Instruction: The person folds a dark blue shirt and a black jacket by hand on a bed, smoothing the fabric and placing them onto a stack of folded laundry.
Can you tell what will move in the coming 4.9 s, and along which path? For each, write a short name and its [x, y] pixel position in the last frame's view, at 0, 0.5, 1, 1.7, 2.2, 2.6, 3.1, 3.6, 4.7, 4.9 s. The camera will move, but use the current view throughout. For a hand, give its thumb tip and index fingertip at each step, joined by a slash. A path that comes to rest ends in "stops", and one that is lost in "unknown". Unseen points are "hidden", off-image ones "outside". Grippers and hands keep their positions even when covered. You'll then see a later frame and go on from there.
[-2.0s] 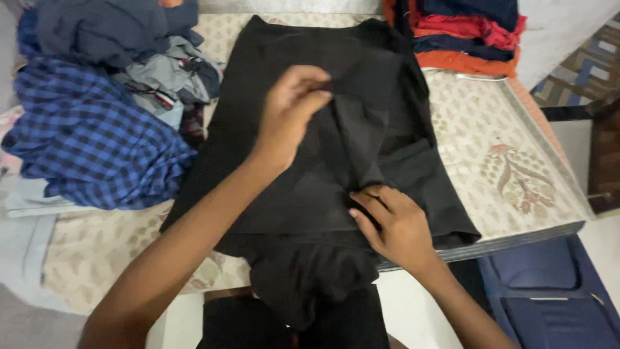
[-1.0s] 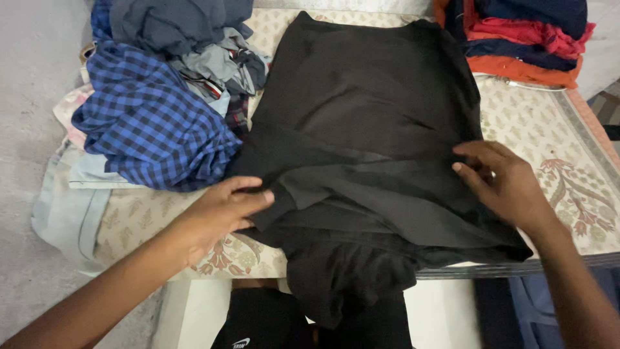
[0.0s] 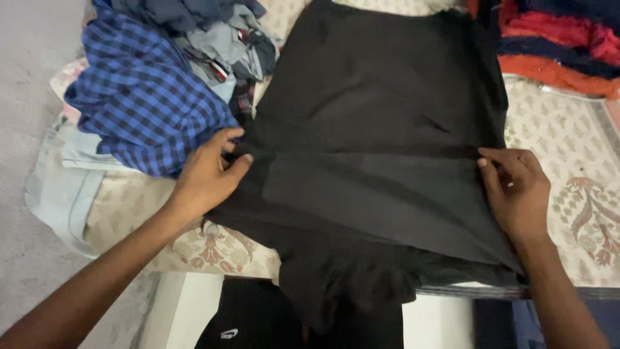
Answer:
black buttoned hooded jacket: [378, 153] [369, 157] [360, 158] [363, 165] [370, 161] [365, 162] [363, 165] [373, 155] [368, 143] [366, 143]
left hand: [247, 159]/[239, 131] [252, 159]/[250, 145] [252, 135]/[261, 126] [228, 167]/[234, 154] [258, 297]/[286, 242] [303, 297]/[331, 293] [302, 297]/[330, 277] [313, 180]/[314, 187] [331, 132]/[322, 117] [330, 133]/[322, 117]
right hand: [483, 161]/[485, 152] [458, 236]/[458, 201] [481, 236]/[478, 224] [479, 274]/[486, 252] [437, 313]/[442, 275] [393, 301]/[377, 281] [407, 294]/[394, 270] [437, 223]/[429, 227] [413, 168]/[416, 183] [411, 154]/[424, 155]

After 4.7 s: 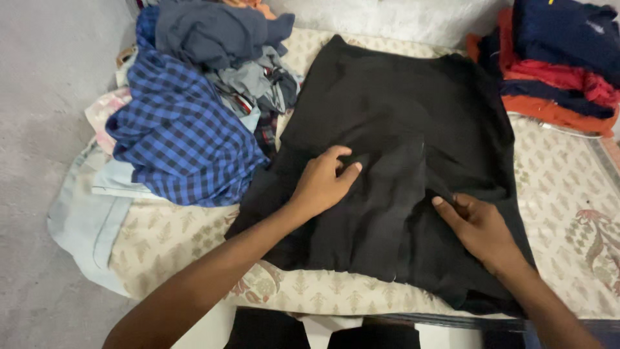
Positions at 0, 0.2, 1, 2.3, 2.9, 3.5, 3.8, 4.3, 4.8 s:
black buttoned hooded jacket: [392, 176] [390, 177] [395, 174] [398, 175] [395, 168] [405, 180] [404, 174] [435, 218] [415, 311]
left hand: [357, 167]/[347, 151] [357, 167]/[347, 151] [351, 172]/[344, 170] [249, 259]/[284, 220] [256, 216]/[272, 205] [255, 246]/[275, 214] [262, 223]/[275, 202] [234, 261]/[251, 228] outside
right hand: [438, 203]/[439, 217] [437, 189]/[448, 190] [398, 172]/[396, 147] [500, 313]/[484, 266] [512, 293]/[501, 259] [511, 316]/[510, 278] [528, 297]/[523, 269] outside outside

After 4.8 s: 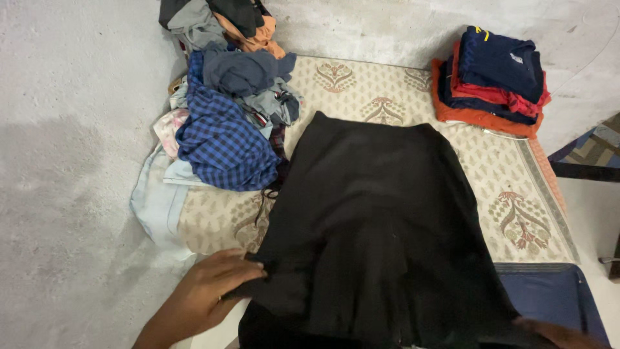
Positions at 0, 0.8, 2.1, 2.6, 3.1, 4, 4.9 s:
black buttoned hooded jacket: [376, 238] [380, 189] [377, 190] [377, 178] [378, 169] [376, 176] [375, 165]
left hand: [249, 297]/[261, 274] [297, 142]/[292, 143] [342, 161]/[339, 149] [345, 130]/[341, 119] [344, 121]/[333, 115] [319, 115]/[312, 114] [344, 205]/[338, 163]
right hand: [530, 322]/[518, 303] [489, 186]/[486, 189] [414, 175]/[416, 163] [432, 142]/[434, 138] [420, 130]/[425, 127] [429, 137]/[432, 135] [424, 199]/[439, 174]

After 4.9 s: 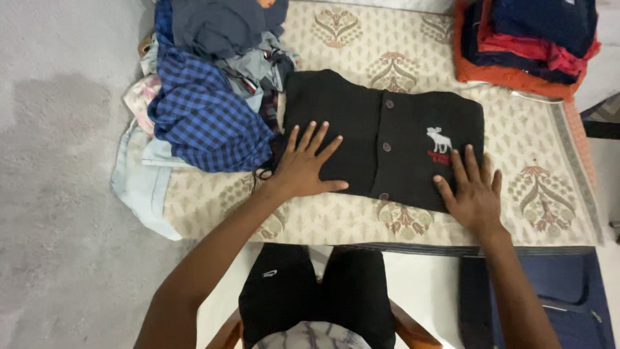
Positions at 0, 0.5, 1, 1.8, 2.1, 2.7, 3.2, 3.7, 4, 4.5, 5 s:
black buttoned hooded jacket: [383, 143] [384, 152] [385, 153] [383, 153] [384, 151] [375, 152] [376, 174] [381, 166] [392, 152] [421, 188] [448, 235]
left hand: [345, 191]/[339, 140] [289, 171]/[284, 146] [294, 154]/[281, 167] [293, 156]/[282, 143] [392, 212]/[383, 150] [450, 173]/[471, 143] [448, 239]/[464, 212] [306, 203]/[302, 161] [275, 173]/[283, 153] [250, 123]/[244, 111] [238, 184]/[230, 169]
right hand: [438, 185]/[458, 156] [463, 196]/[488, 175] [481, 190]/[475, 200] [479, 177]/[469, 179] [486, 159]/[475, 159] [505, 170]/[514, 146] [456, 229]/[473, 202] [489, 193]/[489, 173] [511, 137]/[515, 124] outside outside

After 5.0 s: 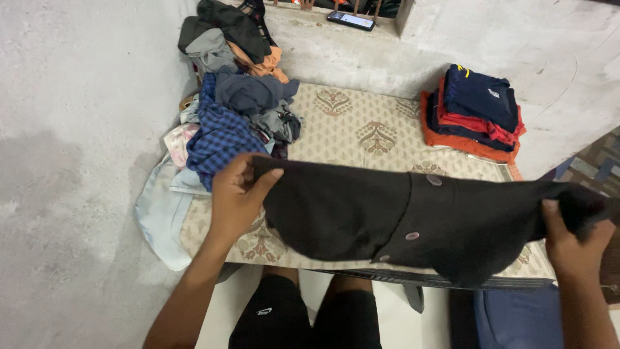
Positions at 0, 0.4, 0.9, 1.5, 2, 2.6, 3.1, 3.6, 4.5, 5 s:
black buttoned hooded jacket: [417, 218] [392, 221] [372, 212] [375, 207] [373, 208] [377, 208] [382, 205] [378, 207] [405, 196] [409, 195]
left hand: [278, 172]/[273, 164] [293, 151]/[285, 150] [307, 164]/[292, 163] [306, 207]/[298, 201] [302, 209]/[294, 203] [307, 198]/[300, 201] [331, 180]/[328, 164] [304, 203]/[298, 205] [398, 185]/[388, 162] [415, 231]/[408, 196]
right hand: [548, 206]/[553, 212] [497, 191]/[499, 186] [441, 192]/[456, 191] [447, 230]/[462, 231] [448, 230]/[467, 222] [359, 193]/[374, 175] [370, 189]/[379, 174] [357, 195]/[369, 176] [407, 184]/[387, 177] [444, 204]/[416, 189]

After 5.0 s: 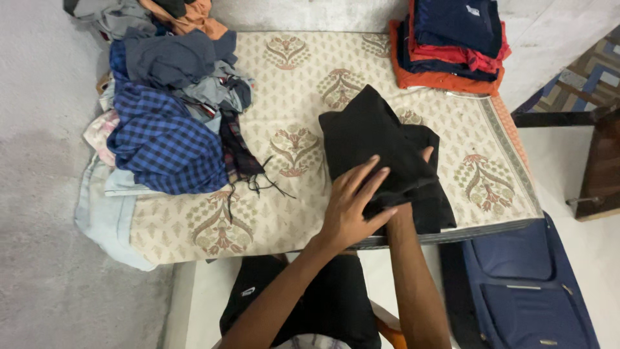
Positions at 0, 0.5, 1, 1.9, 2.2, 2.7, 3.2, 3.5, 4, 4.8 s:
black buttoned hooded jacket: [386, 163] [389, 169] [414, 171] [411, 180] [404, 182] [401, 184] [403, 184] [402, 182] [402, 185] [407, 178]
left hand: [392, 210]/[382, 171] [391, 211]/[400, 197] [434, 238]/[439, 210] [429, 193]/[417, 149] [417, 174]/[407, 143] [390, 125]/[380, 122] [381, 121]/[375, 122] [381, 122]/[374, 121] [378, 126]/[374, 123] [414, 226]/[419, 186]
right hand: [428, 164]/[396, 150] [420, 138]/[392, 134] [457, 173]/[448, 169] [464, 164]/[479, 145] [426, 137]/[433, 122] [437, 144]/[444, 132] [445, 146]/[449, 141] [441, 137]/[449, 128] [407, 150]/[422, 131] [432, 148]/[442, 133]

